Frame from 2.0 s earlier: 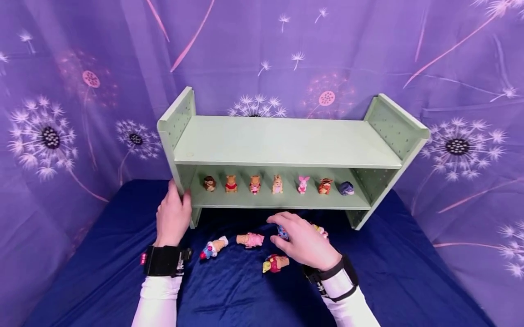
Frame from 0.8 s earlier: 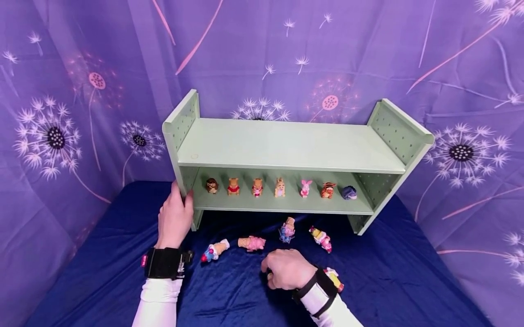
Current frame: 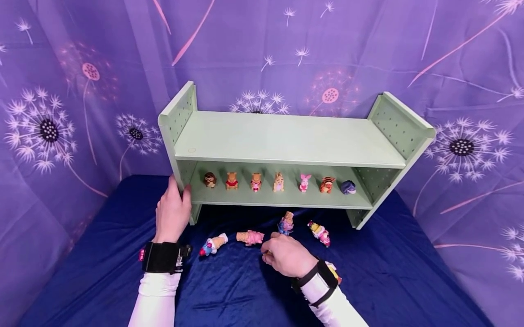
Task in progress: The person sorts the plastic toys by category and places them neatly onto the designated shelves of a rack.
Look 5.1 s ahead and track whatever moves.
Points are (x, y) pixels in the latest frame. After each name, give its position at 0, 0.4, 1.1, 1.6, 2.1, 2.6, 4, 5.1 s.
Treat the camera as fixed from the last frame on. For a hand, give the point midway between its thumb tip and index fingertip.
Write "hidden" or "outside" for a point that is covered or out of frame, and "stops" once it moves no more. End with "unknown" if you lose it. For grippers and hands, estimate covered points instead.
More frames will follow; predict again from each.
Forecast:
green alien ice cream toy: hidden hidden hidden (264, 241) (220, 162) (208, 134) (204, 130) (208, 121)
right hand: (267, 259) (268, 260) (270, 260) (259, 231) (214, 149) (202, 116) (193, 110) (259, 116)

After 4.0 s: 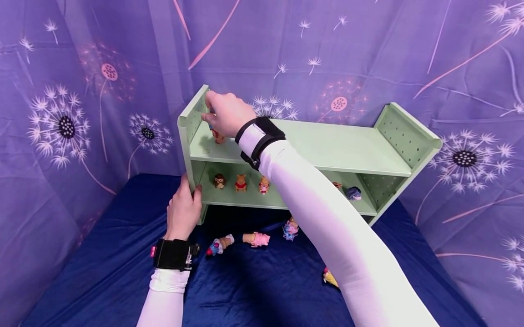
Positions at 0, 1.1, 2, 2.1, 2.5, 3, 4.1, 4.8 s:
right hand: (209, 113) (278, 121) (332, 218) (333, 223) (338, 230) (334, 231) (332, 238) (332, 227)

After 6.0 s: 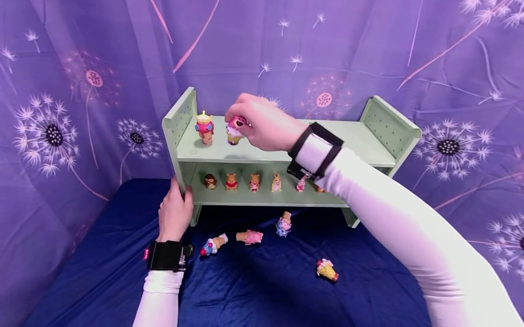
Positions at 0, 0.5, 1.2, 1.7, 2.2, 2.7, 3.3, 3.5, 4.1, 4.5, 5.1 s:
right hand: (235, 129) (231, 122) (233, 123) (231, 124) (223, 120) (225, 126) (245, 210) (255, 225) (295, 240) (309, 252) (321, 267)

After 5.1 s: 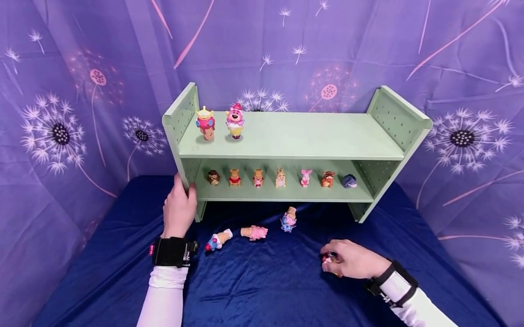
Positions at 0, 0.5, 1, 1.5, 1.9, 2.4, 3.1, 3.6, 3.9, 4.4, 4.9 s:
yellow ice cream toy with white cream and red topping: (329, 260) (327, 262) (322, 255) (322, 244) (313, 210) (276, 131) hidden hidden hidden hidden hidden
right hand: (325, 264) (327, 268) (317, 256) (316, 248) (302, 212) (273, 139) (262, 114) (261, 117) (259, 121) (260, 123) (257, 117)

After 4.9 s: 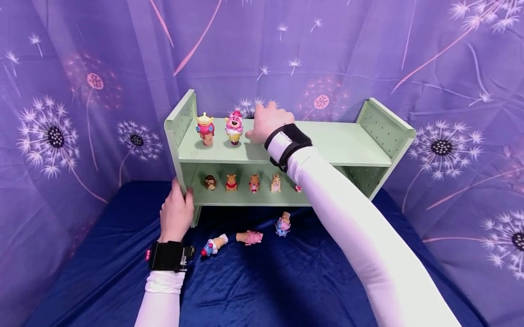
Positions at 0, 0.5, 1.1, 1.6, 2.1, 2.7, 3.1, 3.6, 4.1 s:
right hand: (256, 124) (259, 116) (277, 168) (275, 199) (271, 211) (255, 226) (252, 231) (249, 236) (248, 237)

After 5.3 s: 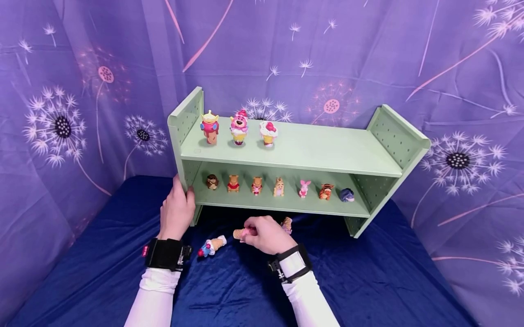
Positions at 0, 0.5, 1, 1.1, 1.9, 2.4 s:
light pink ice cream cone toy: (245, 234) (254, 220) (267, 213) (270, 211) (297, 146) (311, 133)
right hand: (247, 234) (255, 219) (269, 214) (272, 211) (298, 146) (307, 132)

